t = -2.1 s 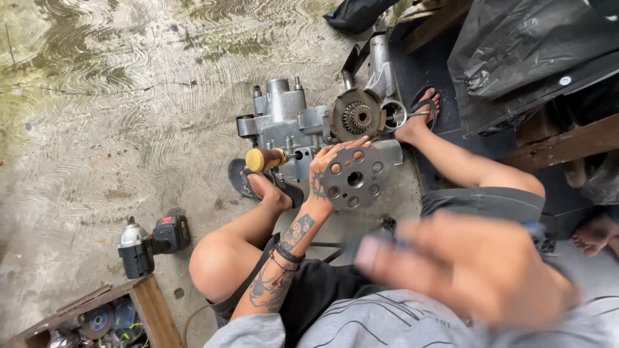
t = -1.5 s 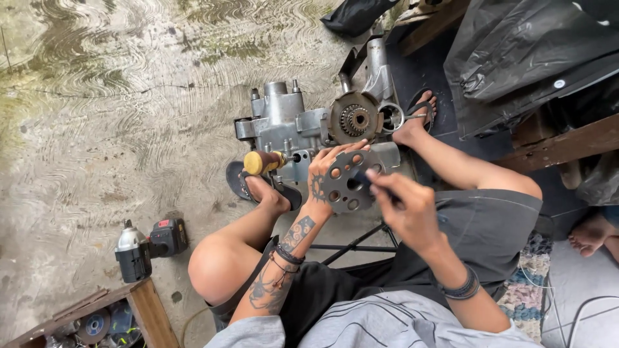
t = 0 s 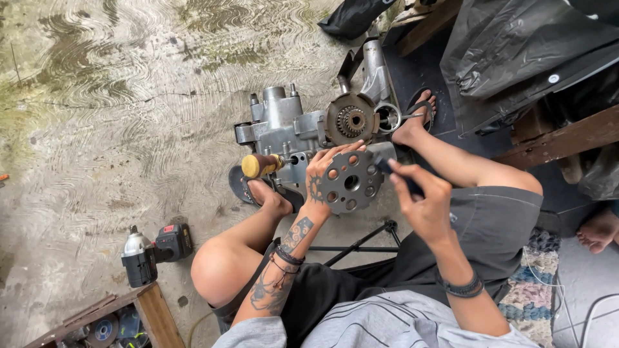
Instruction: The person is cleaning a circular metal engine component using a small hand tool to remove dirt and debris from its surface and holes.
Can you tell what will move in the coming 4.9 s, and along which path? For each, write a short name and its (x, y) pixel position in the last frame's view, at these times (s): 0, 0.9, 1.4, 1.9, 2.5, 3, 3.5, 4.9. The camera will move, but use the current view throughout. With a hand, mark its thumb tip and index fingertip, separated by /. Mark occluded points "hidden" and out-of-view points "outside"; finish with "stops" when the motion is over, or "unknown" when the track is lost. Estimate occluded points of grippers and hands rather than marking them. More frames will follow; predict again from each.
small blue brush: (404, 180) (416, 185) (412, 189) (393, 207) (385, 198) (381, 197) (381, 192) (358, 202)
right hand: (392, 175)/(388, 173) (381, 191)/(382, 185) (387, 184)/(388, 180) (371, 206)/(374, 203) (373, 189)/(369, 169) (371, 188)/(363, 177) (371, 183)/(360, 172) (334, 195)/(329, 189)

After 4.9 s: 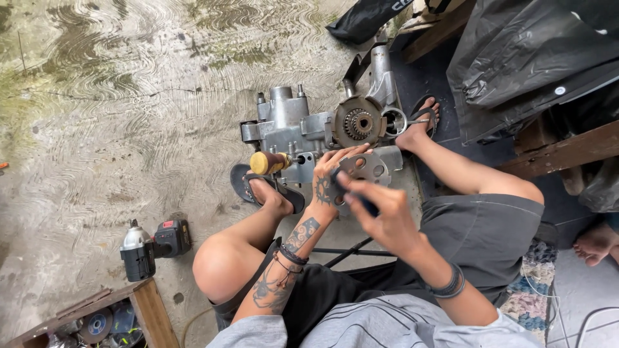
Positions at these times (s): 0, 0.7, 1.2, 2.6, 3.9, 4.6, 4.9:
small blue brush: (366, 203) (365, 224) (365, 220) (373, 229) (387, 206) (370, 220) (373, 205)
right hand: (342, 196)/(338, 189) (343, 216)/(337, 213) (341, 210)/(335, 206) (352, 220)/(348, 217) (371, 195)/(365, 188) (350, 211)/(334, 202) (357, 194)/(344, 187)

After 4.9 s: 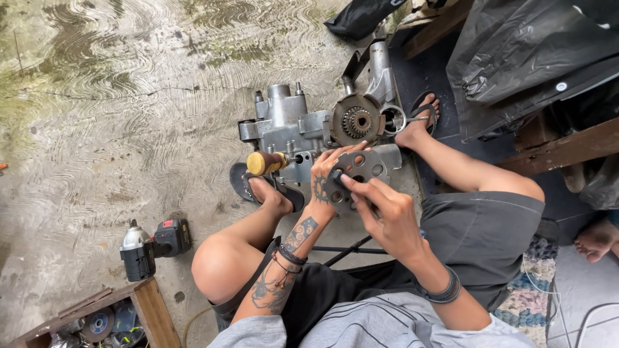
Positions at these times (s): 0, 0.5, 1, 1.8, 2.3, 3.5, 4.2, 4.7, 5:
small blue brush: (371, 204) (368, 221) (389, 190) (388, 181) (392, 174) (409, 151) (404, 164) (419, 143) (418, 151)
right hand: (355, 194)/(342, 186) (349, 208)/(333, 204) (368, 179)/(359, 175) (368, 170)/(366, 167) (372, 162)/(370, 160) (380, 154)/(378, 143) (361, 183)/(375, 172) (380, 154)/(397, 144) (376, 162)/(394, 151)

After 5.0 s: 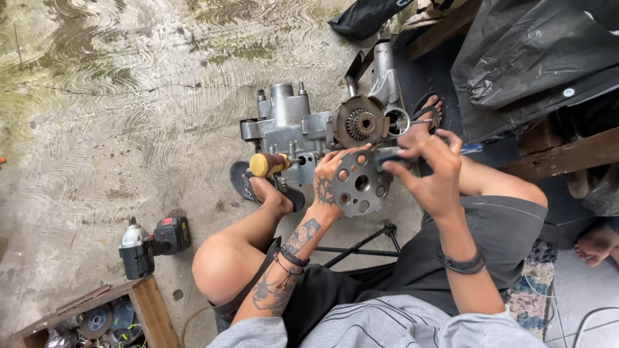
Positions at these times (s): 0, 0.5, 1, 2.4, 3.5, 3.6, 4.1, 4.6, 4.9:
small blue brush: (424, 156) (420, 158) (419, 160) (400, 193) (392, 216) (390, 225) (383, 218) (388, 231) (395, 231)
right hand: (381, 166)/(400, 156) (379, 162)/(398, 156) (376, 163)/(394, 157) (361, 188)/(379, 187) (378, 208)/(384, 209) (375, 217)/(380, 217) (384, 221)/(383, 206) (384, 221)/(375, 236) (391, 220)/(382, 236)

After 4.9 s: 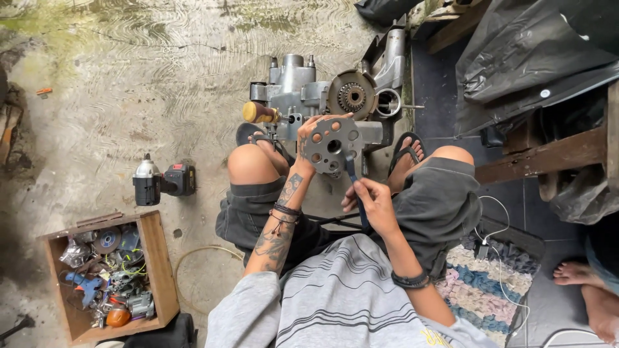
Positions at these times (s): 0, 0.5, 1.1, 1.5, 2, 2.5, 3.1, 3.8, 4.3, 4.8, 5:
small blue brush: (357, 191) (376, 165) (367, 143) (364, 139) (366, 131) (361, 113) (356, 113) (387, 106) (392, 101) (372, 117) (392, 99)
left hand: (348, 130)/(349, 122) (342, 132)/(338, 131) (274, 175)/(270, 156) (252, 179)/(246, 182) (275, 175)/(268, 159) (324, 145)/(316, 114) (343, 134)/(342, 121) (347, 132)/(346, 118) (347, 132)/(344, 123) (348, 132)/(343, 125) (344, 130)/(340, 123)
right hand: (354, 180)/(346, 195) (365, 160)/(361, 154) (352, 135)/(356, 142) (352, 133)/(354, 134) (352, 134)/(355, 133) (346, 127)/(351, 129) (342, 131)/(337, 126) (359, 112)/(368, 111) (349, 117)/(366, 111) (335, 138)/(350, 130) (353, 115)/(369, 108)

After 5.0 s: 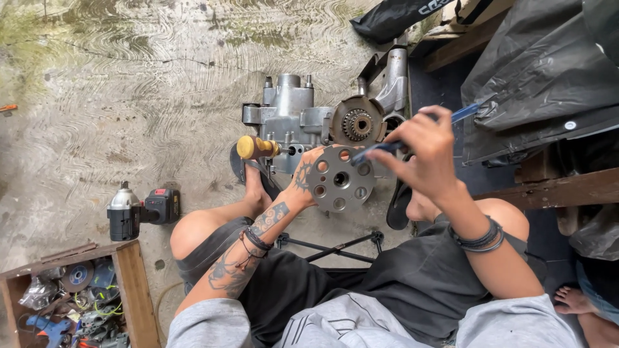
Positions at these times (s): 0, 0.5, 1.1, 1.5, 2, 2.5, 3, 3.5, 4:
small blue brush: (414, 136) (386, 156) (384, 139) (376, 144) (371, 150) (381, 147) (371, 186) (383, 165) (372, 179)
left hand: (356, 168)/(349, 159) (359, 175)/(353, 164) (354, 172)/(351, 160) (350, 173)/(353, 155) (346, 169)/(355, 147) (357, 176)/(353, 161) (359, 168)/(351, 163) (352, 169)/(334, 173) (354, 168)/(345, 168)
right hand: (368, 153)/(386, 145) (345, 176)/(363, 167) (341, 156)/(359, 147) (329, 168)/(349, 156) (326, 172)/(346, 163) (338, 169)/(356, 159) (330, 214)/(347, 205) (339, 192)/(358, 182) (328, 207)/(348, 198)

